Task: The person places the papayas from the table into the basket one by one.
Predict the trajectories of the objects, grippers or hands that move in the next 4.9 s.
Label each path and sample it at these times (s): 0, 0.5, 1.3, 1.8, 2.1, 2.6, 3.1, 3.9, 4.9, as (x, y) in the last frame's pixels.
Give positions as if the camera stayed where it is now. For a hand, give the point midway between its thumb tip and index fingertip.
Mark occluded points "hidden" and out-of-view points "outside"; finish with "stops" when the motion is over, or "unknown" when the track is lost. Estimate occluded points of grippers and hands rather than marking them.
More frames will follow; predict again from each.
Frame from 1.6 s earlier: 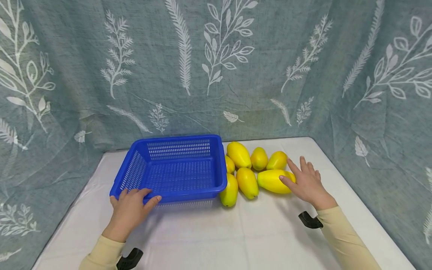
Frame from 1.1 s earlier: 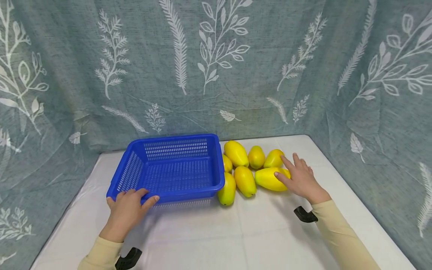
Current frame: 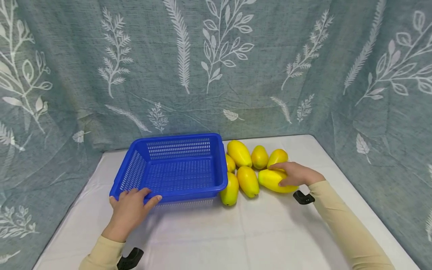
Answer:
large yellow papaya: (277, 181) (278, 182) (271, 161) (210, 150) (189, 163) (189, 176) (189, 176) (193, 176) (193, 176)
right hand: (264, 175) (263, 176) (261, 151) (206, 138) (182, 150) (178, 166) (180, 165) (234, 134) (252, 157)

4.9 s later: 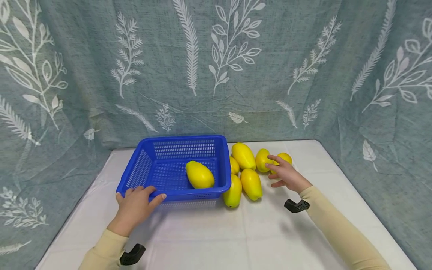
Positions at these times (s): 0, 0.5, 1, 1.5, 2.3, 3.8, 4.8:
yellow-orange papaya: (251, 184) (251, 184) (251, 185) (251, 184) (238, 149) (203, 179) (204, 179)
right hand: (257, 160) (248, 168) (243, 172) (241, 173) (231, 138) (190, 173) (235, 149)

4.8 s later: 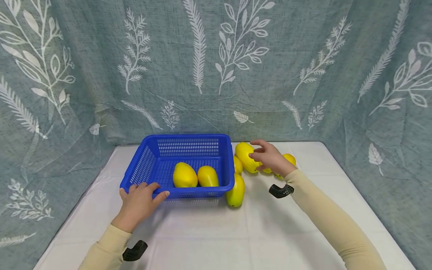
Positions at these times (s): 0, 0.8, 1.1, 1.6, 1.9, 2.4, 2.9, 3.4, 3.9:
yellow-green papaya: (236, 191) (236, 191) (236, 190) (241, 186) (250, 163) (217, 138) (203, 151) (202, 158) (201, 160)
right hand: (240, 149) (237, 173) (226, 177) (231, 175) (241, 153) (211, 129) (197, 142) (200, 148) (199, 148)

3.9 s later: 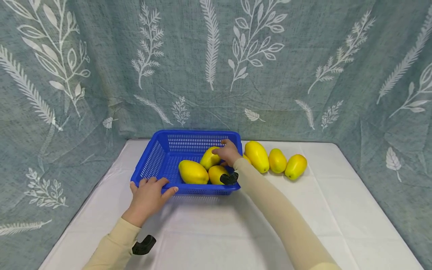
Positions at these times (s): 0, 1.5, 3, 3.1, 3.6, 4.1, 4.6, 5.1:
yellow papaya with green tip: (296, 167) (296, 167) (263, 133) (250, 132) (221, 150) (222, 152) (222, 154) (222, 158)
right hand: (208, 145) (292, 153) (255, 125) (243, 124) (211, 141) (211, 143) stops

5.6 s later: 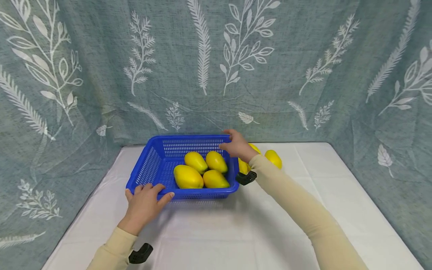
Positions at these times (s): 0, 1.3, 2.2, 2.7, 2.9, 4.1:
small yellow papaya: (273, 160) (273, 160) (272, 162) (269, 143) (253, 138) (206, 159)
right hand: (214, 138) (262, 151) (260, 153) (259, 136) (245, 131) (196, 152)

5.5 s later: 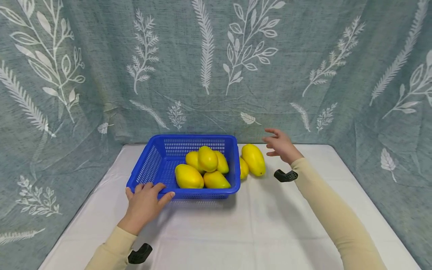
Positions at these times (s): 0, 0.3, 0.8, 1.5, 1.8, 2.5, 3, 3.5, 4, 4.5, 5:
long yellow papaya: (254, 160) (254, 160) (254, 160) (253, 160) (253, 160) (257, 159) (266, 146) (247, 137) (221, 146) (217, 150) (221, 151)
right hand: (254, 134) (265, 140) (259, 148) (245, 150) (244, 151) (247, 149) (257, 137) (238, 129) (212, 137) (209, 143) (214, 140)

